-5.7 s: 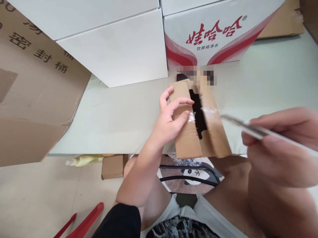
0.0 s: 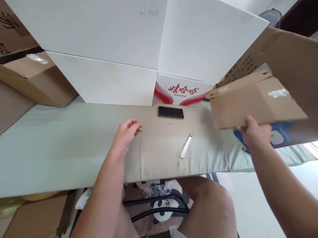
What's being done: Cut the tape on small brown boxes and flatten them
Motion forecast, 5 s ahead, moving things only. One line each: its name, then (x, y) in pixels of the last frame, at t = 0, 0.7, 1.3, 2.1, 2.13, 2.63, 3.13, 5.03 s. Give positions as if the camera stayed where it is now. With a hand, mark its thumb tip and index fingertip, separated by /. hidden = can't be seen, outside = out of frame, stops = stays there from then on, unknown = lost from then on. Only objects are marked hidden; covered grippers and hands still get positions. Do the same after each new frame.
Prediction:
small brown cardboard box: (253, 100) (214, 96) stops
small brown cardboard box: (42, 79) (42, 79) (42, 84) (151, 144) (152, 142) (155, 132) (145, 137) (161, 126)
left hand: (141, 123)/(139, 125) (113, 129)/(110, 129) (59, 133)/(54, 135) (128, 125)/(121, 113) (128, 124)/(122, 112) (126, 127)/(127, 116) (122, 136)/(116, 118) (149, 132)/(144, 140)
right hand: (244, 107)/(245, 104) (172, 122)/(170, 122) outside (184, 169)/(180, 178) (185, 165)/(182, 174) (183, 144)/(184, 154) (176, 149)/(177, 141) (185, 150)/(177, 137)

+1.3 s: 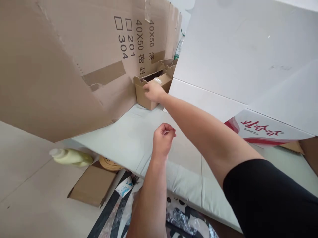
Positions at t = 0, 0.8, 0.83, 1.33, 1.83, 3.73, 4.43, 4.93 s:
small brown cardboard box: (151, 90) (224, 169) (224, 166) (228, 158) (220, 159) (230, 153) (226, 156) (228, 157)
white utility knife: (268, 192) (268, 192) (268, 192) (268, 192) (268, 192) (268, 192) (268, 192) (258, 186)
left hand: (173, 131)/(170, 132) (223, 145)/(219, 132) (222, 144)/(219, 132) (227, 148)/(227, 137) (225, 155)/(223, 137) (226, 156)/(214, 161) (256, 178)/(248, 165) (254, 178)/(252, 169)
right hand: (141, 91)/(142, 90) (296, 226)/(288, 235) (295, 222)/(288, 230) (288, 192)/(287, 206) (280, 194)/(288, 187) (295, 202)/(278, 180) (287, 186)/(273, 179) (256, 186)/(247, 174)

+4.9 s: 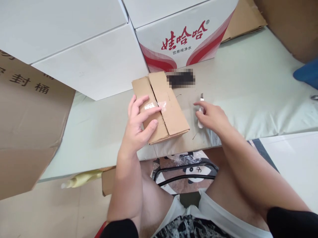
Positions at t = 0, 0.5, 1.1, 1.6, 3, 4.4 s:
small brown cardboard box: (160, 108) (181, 113) (183, 113) (183, 113) (178, 117) (167, 117)
white utility knife: (201, 112) (264, 100) (250, 127) (240, 129) (221, 141) (200, 117)
left hand: (158, 121)/(161, 111) (179, 133)/(187, 121) (186, 134)/(193, 116) (185, 134)/(190, 116) (173, 134)/(185, 118) (172, 138)/(161, 115)
right hand: (198, 113)/(193, 106) (254, 76)/(235, 87) (202, 110)/(197, 109) (199, 115)/(194, 114) (188, 121)/(187, 122) (200, 111)/(195, 103)

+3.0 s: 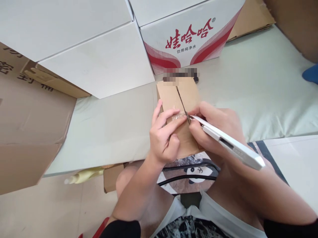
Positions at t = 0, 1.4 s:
small brown cardboard box: (181, 116) (170, 115)
white utility knife: (226, 141) (203, 116)
left hand: (176, 133)/(188, 117) (175, 138)/(164, 114)
right hand: (192, 121)/(190, 121) (203, 110)/(199, 103)

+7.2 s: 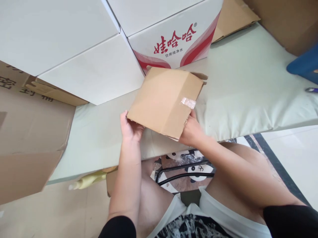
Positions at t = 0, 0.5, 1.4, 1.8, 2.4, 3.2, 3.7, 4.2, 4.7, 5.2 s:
small brown cardboard box: (166, 101) (157, 114) (167, 120) (167, 123) outside (234, 22) stops
small brown cardboard box: (57, 92) (57, 92) (57, 92) (57, 92) (57, 92) (57, 92) (57, 92) (53, 106) (135, 134) (152, 120)
left hand: (127, 109)/(133, 110) (116, 109)/(128, 107) (119, 113)/(127, 110) (129, 123)/(129, 113) (132, 112)/(133, 114) (119, 122)/(120, 122) (94, 133)/(93, 133) (48, 151)/(44, 156) (81, 121)/(88, 116) (106, 108)/(119, 105)
right hand: (165, 131)/(164, 121) (175, 138)/(178, 139) (199, 107)/(193, 106) (200, 130)/(192, 125) outside (186, 94)/(187, 95) (56, 108)/(52, 106) (50, 115)/(53, 118) (157, 137)/(156, 150) (181, 121)/(177, 125)

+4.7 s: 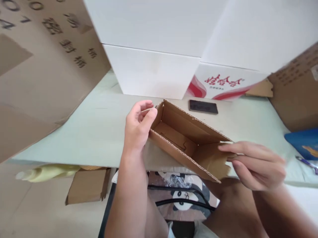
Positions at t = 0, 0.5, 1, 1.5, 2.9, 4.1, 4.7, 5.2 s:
small brown cardboard box: (186, 141) (202, 133) (202, 130) (204, 133) (195, 139) (209, 122) (207, 123) (204, 124)
white utility knife: (212, 144) (212, 144) (212, 144) (212, 144) (212, 144) (212, 144) (212, 144) (212, 137)
left hand: (153, 108)/(151, 105) (184, 107)/(188, 110) (183, 107)/(188, 113) (186, 118)/(188, 117) (187, 117)/(181, 115) (191, 124)/(191, 133) (212, 134)/(209, 126) (210, 136)/(207, 126)
right hand: (232, 154)/(229, 167) (236, 146)/(236, 149) (235, 143)/(231, 145) (235, 149)/(227, 136) (248, 143)/(235, 127) (237, 149)/(238, 135) (232, 152)/(228, 138) (216, 142)/(213, 131)

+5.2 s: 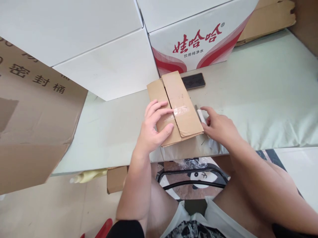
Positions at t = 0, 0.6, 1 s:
small brown cardboard box: (174, 109) (195, 120) (195, 118)
white utility knife: (201, 117) (277, 123) (276, 156)
left hand: (174, 125)/(173, 113) (199, 141)/(193, 113) (210, 141)/(198, 106)
right hand: (202, 123)/(200, 110) (267, 113)/(248, 112) (219, 127)/(213, 125)

